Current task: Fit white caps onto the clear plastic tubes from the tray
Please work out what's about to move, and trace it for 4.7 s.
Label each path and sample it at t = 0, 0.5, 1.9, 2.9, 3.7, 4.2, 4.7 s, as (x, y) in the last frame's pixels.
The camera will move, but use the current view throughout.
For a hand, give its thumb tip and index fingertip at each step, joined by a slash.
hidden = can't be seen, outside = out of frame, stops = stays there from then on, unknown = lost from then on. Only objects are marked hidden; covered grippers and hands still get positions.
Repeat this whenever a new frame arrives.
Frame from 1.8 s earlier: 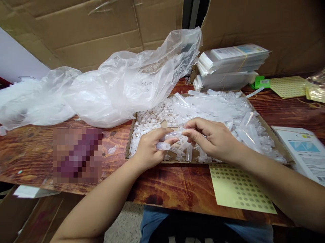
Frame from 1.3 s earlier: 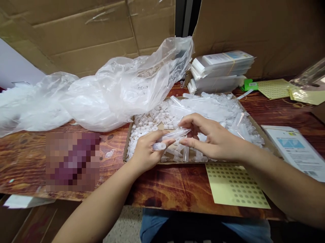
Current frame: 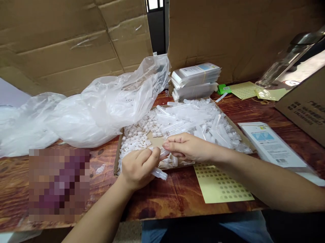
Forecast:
bunch of clear plastic tubes: (159, 167) (125, 139) (128, 139) (151, 154) hidden hidden (150, 151)
small white cap: hidden hidden hidden hidden hidden (164, 139) (159, 146)
left hand: (162, 156)/(162, 151) (136, 133)/(136, 131) (127, 126)/(127, 134) (161, 154)/(157, 155) (140, 135)/(139, 143) unknown
right hand: (157, 148)/(168, 155) (189, 114)/(189, 111) (150, 141)/(148, 144) (165, 150)/(165, 156) (164, 145)/(162, 144) (164, 142)/(163, 140) (161, 146)/(159, 148)

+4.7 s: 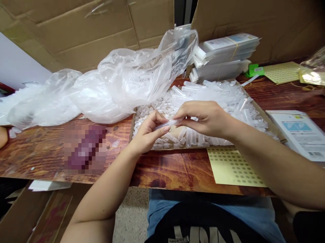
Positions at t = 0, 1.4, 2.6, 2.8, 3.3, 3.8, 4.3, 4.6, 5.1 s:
bunch of clear plastic tubes: hidden hidden hidden hidden hidden hidden hidden (134, 76) (139, 67)
left hand: (172, 127)/(162, 126) (166, 128)/(174, 132) (141, 120)/(145, 120) (142, 112)/(146, 110) (134, 92)/(134, 86) unknown
right hand: (176, 122)/(173, 124) (165, 120)/(172, 128) (204, 95)/(205, 94) (175, 114)/(173, 117) (153, 129)/(148, 133) (158, 130)/(153, 132) (160, 127)/(152, 129) (158, 126)/(152, 129) (153, 115)/(147, 117)

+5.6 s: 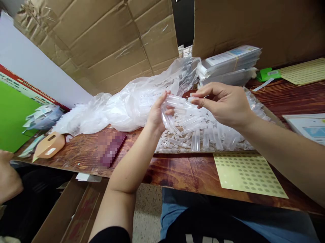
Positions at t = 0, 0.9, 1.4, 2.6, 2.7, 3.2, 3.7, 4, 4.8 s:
bunch of clear plastic tubes: (171, 113) (177, 131) (182, 135) (179, 130) (179, 130) (173, 131) (169, 130) (167, 128) (169, 127)
small white cap: (191, 99) (188, 120) (190, 121) (185, 116) (185, 116) (176, 115) hidden hidden hidden
left hand: (166, 91)/(171, 92) (179, 113)/(179, 112) (185, 117)/(186, 120) (181, 117)/(184, 116) (181, 117)/(184, 116) (174, 117)/(175, 118) (166, 113)/(167, 114) (166, 113)/(167, 115) unknown
right hand: (190, 101)/(192, 100) (194, 124)/(190, 129) (194, 123)/(190, 126) (186, 115)/(186, 118) (185, 114)/(185, 118) (176, 113)/(177, 116) (168, 127)/(162, 129) (163, 146)/(164, 146) (159, 135)/(160, 139)

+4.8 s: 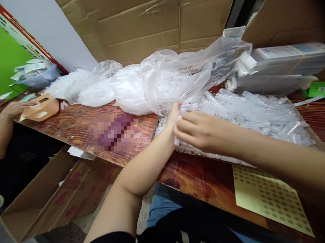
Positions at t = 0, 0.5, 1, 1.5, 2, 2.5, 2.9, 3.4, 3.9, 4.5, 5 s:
bunch of clear plastic tubes: (188, 120) (191, 121) (200, 130) (200, 129) (200, 131) (191, 120) (185, 117) (189, 117) (199, 120) (203, 118) (204, 119)
clear plastic tube: hidden hidden hidden hidden hidden hidden hidden (239, 118) (248, 105) (224, 111) (224, 111)
right hand: (182, 128)/(178, 133) (207, 84)/(208, 76) (221, 116)/(227, 114) (221, 118)/(223, 120) (221, 122)/(218, 124) (223, 121)/(226, 123) (207, 134)/(204, 139) (233, 126)/(237, 121) (237, 110)/(249, 106) (225, 111)/(233, 122) (223, 112)/(226, 112)

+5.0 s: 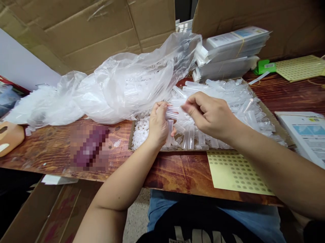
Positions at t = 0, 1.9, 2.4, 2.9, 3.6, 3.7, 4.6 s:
bunch of clear plastic tubes: (171, 118) hidden (165, 124) (168, 122) (171, 119) (171, 119) (174, 114)
right hand: (182, 110)/(186, 108) (177, 126)/(182, 131) (179, 108)/(177, 108) (182, 108)/(183, 109) (183, 113)/(187, 110) (184, 109)/(188, 113) (182, 112)/(187, 116)

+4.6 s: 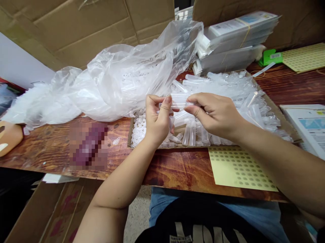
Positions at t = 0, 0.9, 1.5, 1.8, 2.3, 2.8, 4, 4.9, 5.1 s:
bunch of clear plastic tubes: (174, 109) (153, 114) (148, 114) (148, 116) (154, 120) (161, 125) (156, 120) stops
left hand: (172, 92)/(162, 100) (144, 83)/(154, 93) (131, 81)/(146, 94) (125, 79)/(143, 96) (137, 77)/(148, 101) (147, 81)/(155, 100) (144, 83)/(140, 107) (137, 89)/(136, 106) (137, 87)/(137, 109)
right hand: (182, 107)/(187, 112) (190, 99)/(190, 88) (171, 135)/(171, 146) (171, 138)/(172, 143) (167, 131)/(177, 139) (169, 132)/(185, 124) (173, 140)/(169, 141) (170, 126)/(166, 127) (171, 126)/(163, 122)

